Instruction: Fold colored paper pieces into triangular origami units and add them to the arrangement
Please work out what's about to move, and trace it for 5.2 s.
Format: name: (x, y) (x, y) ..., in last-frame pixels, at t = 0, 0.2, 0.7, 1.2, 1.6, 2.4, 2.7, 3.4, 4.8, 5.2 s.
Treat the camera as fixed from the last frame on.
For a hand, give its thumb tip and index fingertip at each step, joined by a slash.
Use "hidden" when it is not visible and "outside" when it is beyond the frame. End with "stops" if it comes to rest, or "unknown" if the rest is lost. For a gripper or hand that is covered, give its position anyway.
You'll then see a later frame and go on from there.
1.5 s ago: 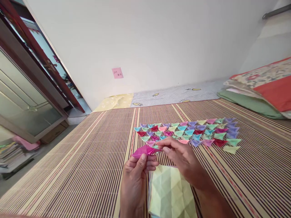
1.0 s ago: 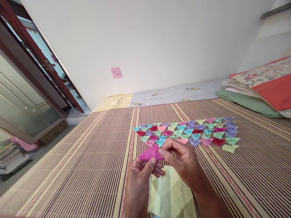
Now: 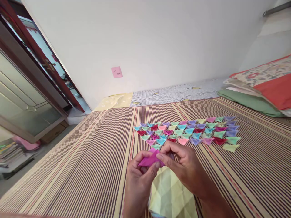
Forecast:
magenta origami paper: (151, 160) (150, 159) (154, 158) (152, 158) (152, 159) (159, 153) (150, 164) (148, 156) (159, 153) (153, 158)
left hand: (163, 162)/(157, 158) (161, 161)/(155, 151) (153, 155)/(152, 146) (158, 156)/(157, 153) (157, 155)/(157, 153) (145, 153)/(149, 157) (160, 164)/(157, 167) (150, 155)/(149, 155) (150, 156)/(142, 149) (153, 157)/(154, 157)
right hand: (157, 154)/(162, 163) (157, 153)/(163, 163) (158, 152)/(165, 162) (158, 151)/(163, 163) (157, 151)/(163, 162) (164, 144)/(165, 153) (154, 157)/(156, 165) (150, 154)/(157, 163) (163, 142)/(165, 152) (158, 147)/(160, 158)

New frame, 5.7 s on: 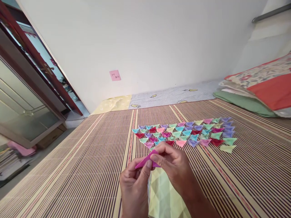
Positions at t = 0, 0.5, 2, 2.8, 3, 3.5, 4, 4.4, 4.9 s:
magenta origami paper: (149, 160) (154, 159) (151, 168) (153, 168) (154, 169) (155, 166) (152, 165) (152, 164) (154, 161)
left hand: (152, 161)/(150, 160) (147, 161)/(145, 162) (159, 164)/(156, 174) (148, 160)/(147, 164) (149, 160)/(150, 166) (150, 160)/(151, 167) (149, 159)/(147, 159) (149, 161)/(147, 162) (148, 158)/(148, 157)
right hand: (151, 154)/(152, 160) (153, 151)/(154, 158) (153, 159)/(159, 165) (156, 165)/(167, 172) (158, 157)/(172, 170) (160, 154)/(169, 165) (155, 158)/(159, 162) (154, 161)/(159, 166) (156, 160)/(148, 162)

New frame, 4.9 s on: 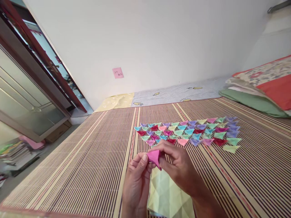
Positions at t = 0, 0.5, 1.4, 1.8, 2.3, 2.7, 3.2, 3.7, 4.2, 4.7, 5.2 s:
magenta origami paper: (154, 157) (156, 159) (156, 160) (156, 161) (157, 160) (157, 158) (154, 156) (150, 157) (147, 157) (143, 153) (151, 157)
left hand: (149, 155)/(148, 154) (148, 154)/(148, 154) (149, 154)/(148, 151) (151, 155)/(150, 152) (154, 155)/(153, 154) (153, 154)/(152, 154) (152, 152)/(151, 157) (147, 152)/(147, 155) (146, 152)/(147, 155) (147, 152)/(146, 153) (155, 156)/(155, 164)
right hand: (156, 157)/(148, 159) (151, 156)/(146, 154) (153, 155)/(144, 158) (153, 156)/(148, 161) (158, 153)/(156, 159) (156, 151)/(156, 155) (154, 147)/(154, 153) (151, 152)/(159, 162) (153, 151)/(158, 162) (148, 156)/(154, 165) (150, 155)/(148, 155)

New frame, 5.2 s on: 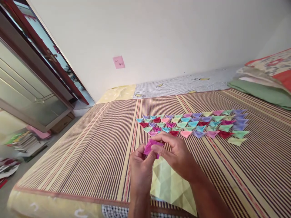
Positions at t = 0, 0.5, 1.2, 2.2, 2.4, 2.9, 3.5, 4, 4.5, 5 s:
magenta origami paper: (153, 147) (160, 147) (156, 149) (156, 151) (159, 153) (155, 148) (151, 153) (161, 155) (152, 150) (151, 150)
left hand: (158, 146)/(157, 154) (162, 147)/(163, 147) (156, 144)/(156, 144) (159, 147)/(159, 149) (162, 149)/(160, 152) (156, 145)/(153, 145) (152, 146)/(150, 150) (158, 149)/(156, 148) (148, 154)/(148, 145) (145, 151)/(147, 147)
right hand: (152, 145)/(150, 145) (159, 137)/(161, 144) (157, 139)/(157, 145) (156, 141)/(159, 150) (156, 140)/(160, 150) (159, 140)/(164, 151) (160, 153)/(148, 149) (158, 140)/(161, 147) (165, 149)/(157, 147) (156, 147)/(154, 151)

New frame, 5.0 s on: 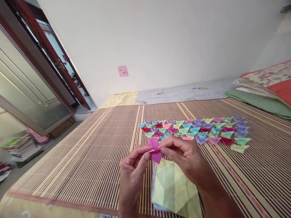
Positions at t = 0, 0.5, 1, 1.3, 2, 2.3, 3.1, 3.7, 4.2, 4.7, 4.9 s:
magenta origami paper: (156, 151) (156, 153) (157, 155) (158, 154) (155, 154) (155, 154) (164, 158) (156, 144) (153, 146) stops
left hand: (149, 152)/(152, 148) (152, 149)/(152, 146) (155, 151)/(150, 143) (161, 152)/(160, 156) (154, 149)/(154, 154) (154, 149)/(154, 153) (159, 154)/(158, 159) (152, 148)/(146, 143) (145, 152)/(148, 152) (146, 151)/(145, 145) (147, 151)/(148, 147)
right hand: (161, 148)/(158, 153) (158, 145)/(161, 152) (155, 145)/(155, 151) (159, 143)/(161, 153) (162, 139)/(158, 150) (158, 148)/(162, 157) (163, 141)/(168, 154) (160, 144)/(156, 149) (159, 147)/(156, 146) (159, 147)/(155, 150) (159, 147)/(159, 153)

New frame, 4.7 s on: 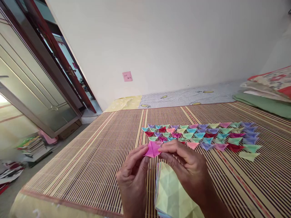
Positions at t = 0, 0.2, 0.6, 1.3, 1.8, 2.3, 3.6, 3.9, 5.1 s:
magenta origami paper: (153, 150) (155, 149) (153, 153) (156, 154) (157, 155) (156, 156) (157, 158) (159, 157) (152, 150)
left hand: (150, 156)/(149, 149) (151, 156)/(152, 152) (148, 155)/(147, 152) (155, 155)/(154, 153) (159, 155)/(157, 157) (159, 156)/(159, 160) (154, 154)/(154, 160) (156, 151)/(157, 159) (151, 150)/(147, 150)
right hand: (162, 152)/(159, 155) (163, 152)/(162, 158) (159, 153)/(162, 161) (158, 151)/(155, 151) (160, 147)/(160, 152) (157, 152)/(155, 161) (154, 152)/(155, 160) (162, 145)/(167, 161) (159, 149)/(162, 163)

